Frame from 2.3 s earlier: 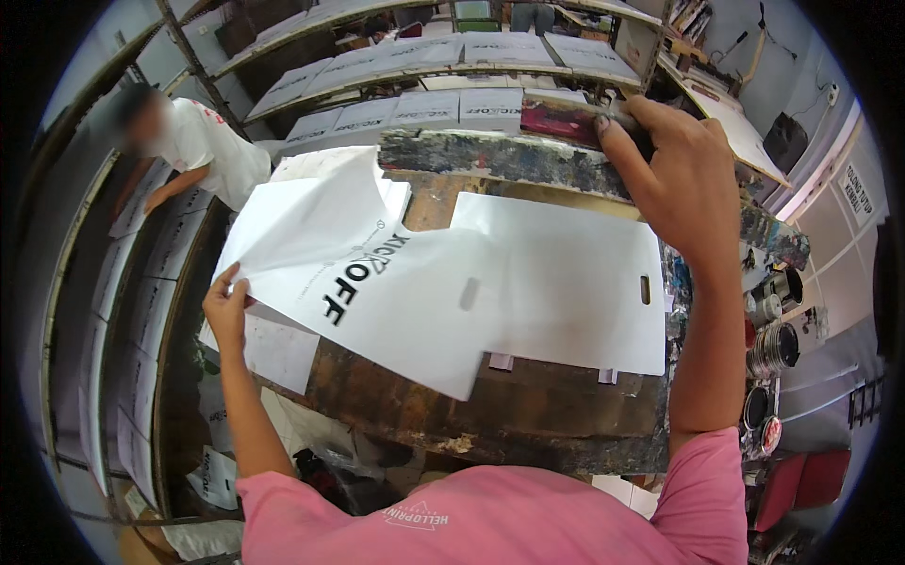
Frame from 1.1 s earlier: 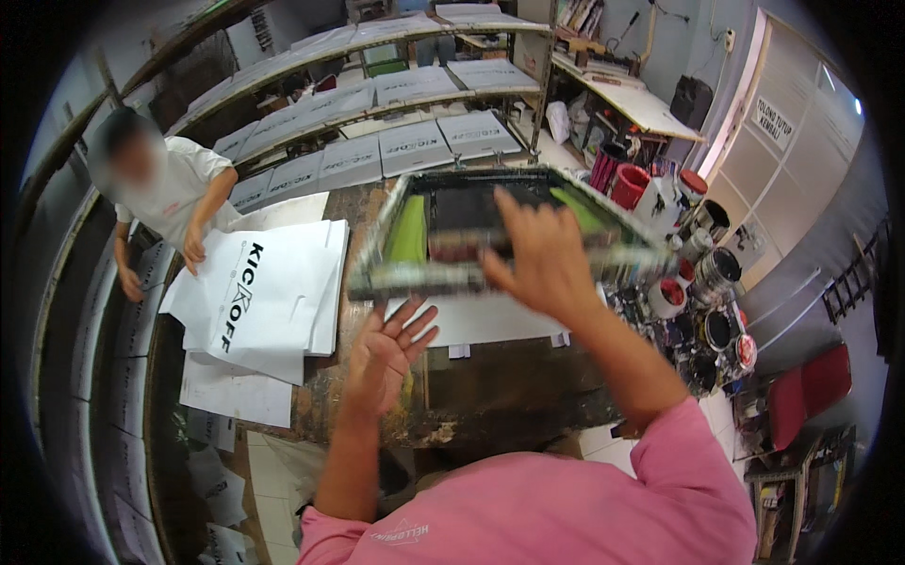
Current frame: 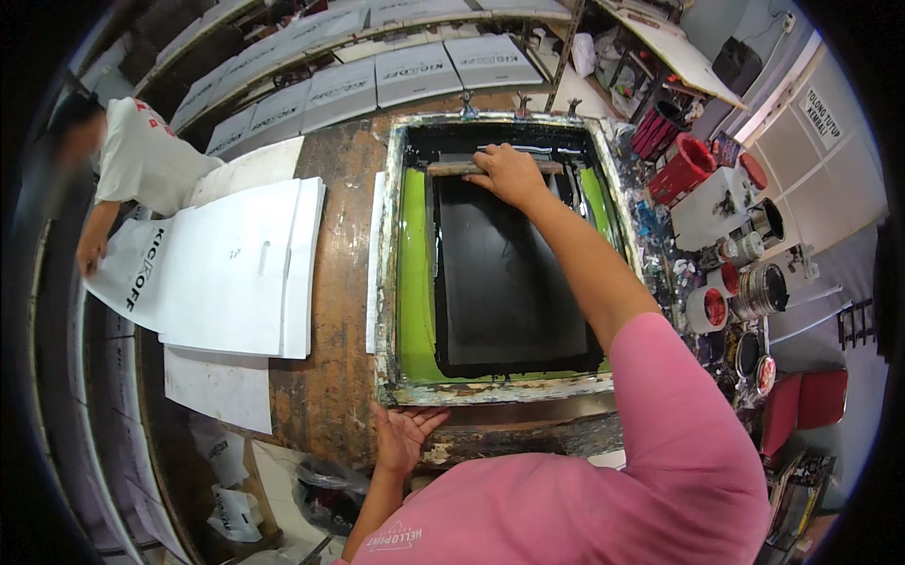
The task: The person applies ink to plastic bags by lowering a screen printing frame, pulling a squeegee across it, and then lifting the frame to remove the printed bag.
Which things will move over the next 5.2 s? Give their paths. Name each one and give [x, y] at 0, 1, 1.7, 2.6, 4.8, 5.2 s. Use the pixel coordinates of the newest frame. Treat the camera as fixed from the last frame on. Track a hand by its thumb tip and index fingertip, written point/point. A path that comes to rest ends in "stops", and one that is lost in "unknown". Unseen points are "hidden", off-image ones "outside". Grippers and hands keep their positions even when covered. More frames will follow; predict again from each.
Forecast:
screen printing frame: [506, 254] [551, 247] [509, 175] [483, 175] [529, 268] [516, 214]
wooden squeegee: [495, 168] [553, 229] [527, 90] [518, 109] [532, 349] [515, 148]
white plastic bag: [373, 266] [373, 266] [505, 268] [308, 316] outside hidden
left hand: [368, 401]/[415, 383] [449, 351]/[405, 313] [465, 346]/[416, 310] [195, 341]/[181, 317] [322, 397]/[379, 364] [458, 364]/[406, 321]
right hand: [465, 177]/[480, 164] [516, 231]/[567, 210] [513, 93]/[610, 114] [531, 111]/[593, 108] [503, 369]/[525, 345] [526, 164]/[563, 133]

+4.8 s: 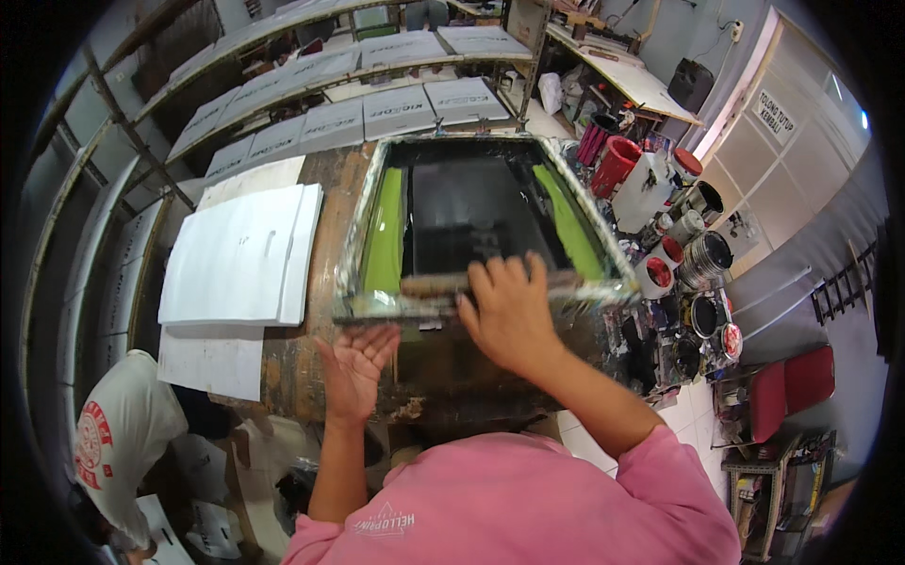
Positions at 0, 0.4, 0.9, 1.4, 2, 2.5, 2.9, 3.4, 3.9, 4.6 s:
screen printing frame: [478, 223] [454, 156] [437, 118] [433, 133] [443, 151] [463, 236] [474, 244] [476, 237] [481, 217] [464, 136]
wooden squeegee: [484, 282] [451, 120] [435, 81] [441, 89] [446, 118] [484, 323] [478, 236] [472, 199] [501, 271] [468, 93]
white plastic bag: [447, 233] [447, 233] [454, 214] [393, 227] [253, 308] [181, 351] [181, 351] [181, 351] [181, 351] hidden
white plastic bag: hidden hidden hidden [368, 252] [368, 252] [368, 252] [368, 252] [368, 252] [409, 248] [474, 244]
left hand: [312, 337]/[361, 319] [430, 331]/[385, 298] [437, 315]/[392, 285] [312, 288]/[298, 265] [234, 277]/[216, 257] [355, 342]/[404, 343] [357, 360]/[398, 357] [359, 356]/[396, 354] [309, 339]/[368, 312] [445, 329]/[396, 293]
right hand: [462, 302]/[478, 280] [456, 124]/[480, 112] [441, 69]/[480, 90] [453, 92]/[480, 84] [463, 123]/[482, 88] [479, 341]/[483, 318] [463, 251]/[467, 233] [450, 210]/[466, 202] [479, 282]/[490, 257] [462, 85]/[501, 100]

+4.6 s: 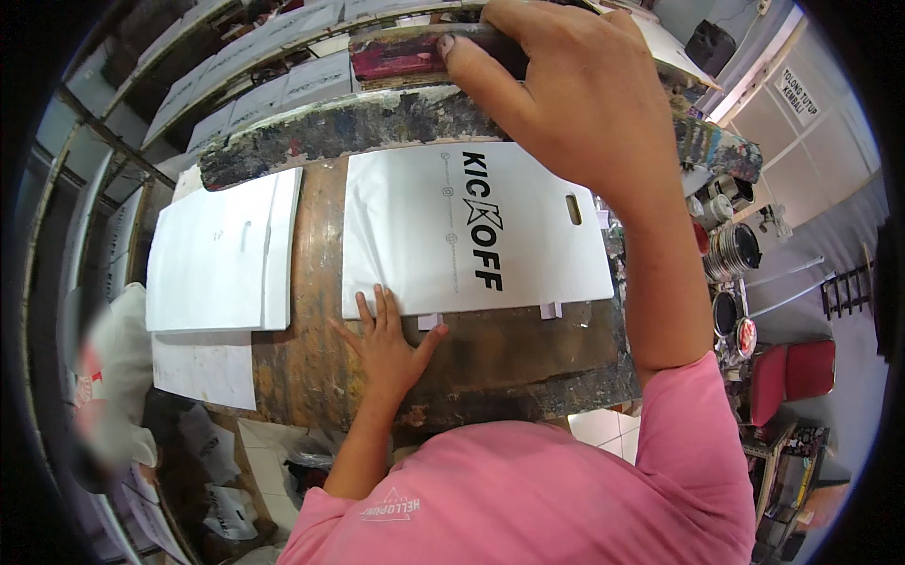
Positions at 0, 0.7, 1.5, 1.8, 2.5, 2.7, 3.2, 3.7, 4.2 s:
screen printing frame: [467, 124] [438, 96] [451, 145] [471, 223] [469, 225] [471, 227] [478, 225] [480, 224] [445, 144]
wooden squeegee: [474, 56] [459, 31] [472, 104] [498, 280] [465, 133] [467, 172] [490, 311] [498, 270] [437, 80]
white plastic bag: [474, 229] [371, 260] [232, 339] [155, 348] [155, 348] [155, 348] [155, 348] [155, 348] hidden
left hand: [441, 328]/[384, 287] [244, 312]/[225, 291] [194, 294]/[180, 277] [316, 356]/[378, 331] [352, 366]/[393, 352] [350, 362]/[391, 351] [351, 352]/[391, 337] [299, 361]/[356, 318] [436, 328]/[382, 290]
right hand: [464, 45]/[524, 68] [461, 29]/[511, 26] [469, 111]/[500, 48] [500, 286]/[491, 253] [440, 140]/[450, 127] [440, 186]/[451, 169] [458, 324]/[476, 303] [458, 288]/[479, 266] [441, 88]/[482, 75]

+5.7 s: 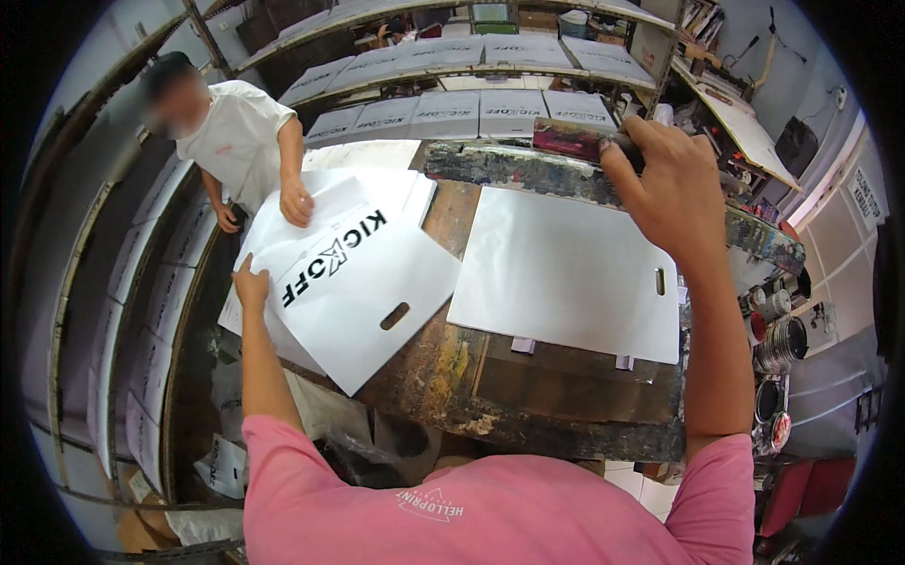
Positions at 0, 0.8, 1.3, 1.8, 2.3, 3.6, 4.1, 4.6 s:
screen printing frame: [594, 177] [575, 276] [574, 273] [581, 272] [617, 227] [612, 170] [592, 255] [575, 275]
wooden squeegee: [601, 144] [572, 354] [579, 205] [589, 351] [628, 208] [623, 125] [604, 305] [592, 189]
white plastic bag: [351, 275] [227, 234] [227, 234] [227, 234] hidden hidden hidden hidden
white plastic bag: [566, 271] [566, 271] [566, 271] [566, 271] [566, 271] [404, 288] [284, 192] [284, 192]
left hand: [268, 258]/[251, 248] [430, 356]/[480, 364] [425, 366]/[480, 366] [424, 359]/[480, 357] [508, 321]/[472, 277] [287, 266]/[280, 241] [459, 351]/[484, 326] [458, 372]/[483, 370]
right hand: [612, 148]/[634, 142] [547, 366]/[558, 341] [555, 209]/[568, 201] [563, 353]/[579, 339] [614, 205]/[637, 201] [629, 124]/[647, 115] [597, 318]/[607, 262] [579, 194]/[577, 181]

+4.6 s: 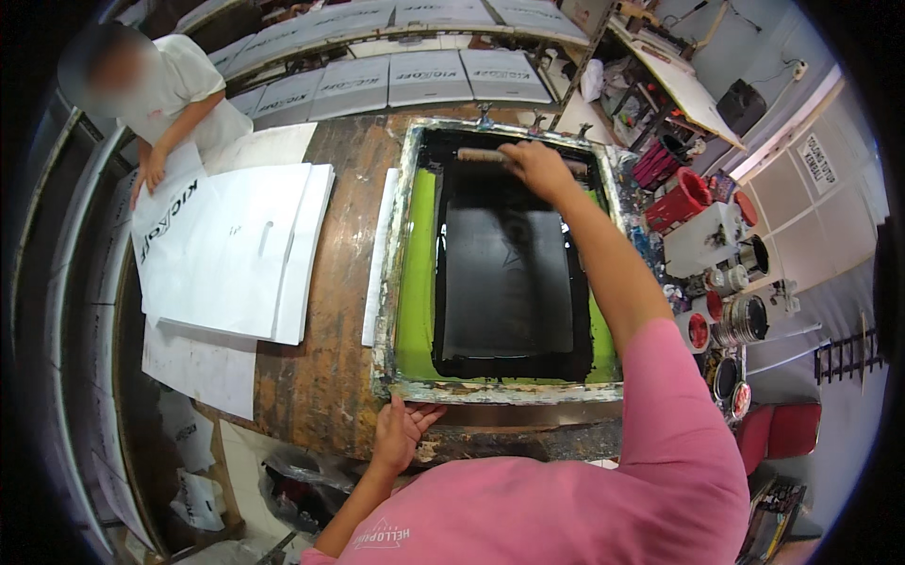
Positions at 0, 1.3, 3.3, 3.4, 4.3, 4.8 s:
screen printing frame: [506, 266] [526, 283] [566, 232] [544, 245] [504, 270] [508, 265]
wooden squeegee: [520, 161] [540, 354] [572, 197] [568, 227] [509, 212] [523, 313]
left hand: [388, 395]/[416, 383] [354, 378]/[408, 363] [257, 278]/[239, 246] [313, 318]/[308, 268] [358, 393]/[398, 379] [361, 390]/[401, 371]
right hand: [505, 168]/[502, 153] [512, 366]/[531, 345] [554, 198]/[606, 124] [542, 247]/[593, 164] [482, 222]/[495, 208] [500, 317]/[518, 301]

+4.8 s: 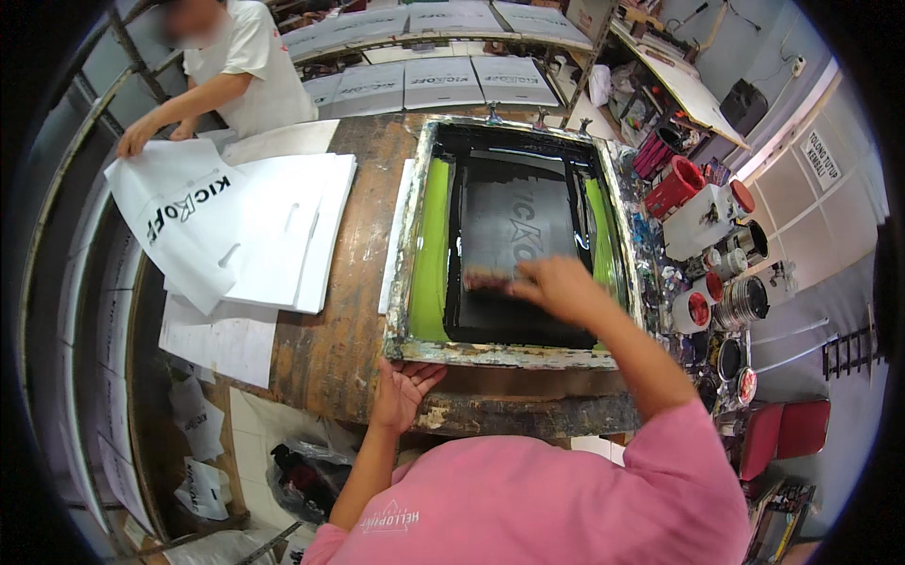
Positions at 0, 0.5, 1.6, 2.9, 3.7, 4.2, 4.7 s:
screen printing frame: [516, 243] [548, 231] [566, 126] [515, 247] [517, 248] [524, 251] [540, 197]
wooden squeegee: [530, 285] [563, 231] [570, 76] [527, 194] [521, 293] [527, 330] [542, 167]
white plastic bag: [394, 237] [394, 237] [477, 247] [272, 265] stops
left hand: [376, 358]/[415, 344] [309, 324]/[385, 273] [347, 270]/[330, 243] [370, 350]/[411, 345] [375, 349]/[408, 343] [361, 342]/[409, 338] [459, 331]/[416, 288]
right hand: [508, 287]/[525, 275] [531, 242]/[558, 213] [548, 70]/[586, 70] [516, 202]/[509, 180] [497, 308]/[506, 287] [499, 341]/[515, 321] [530, 172]/[561, 156]

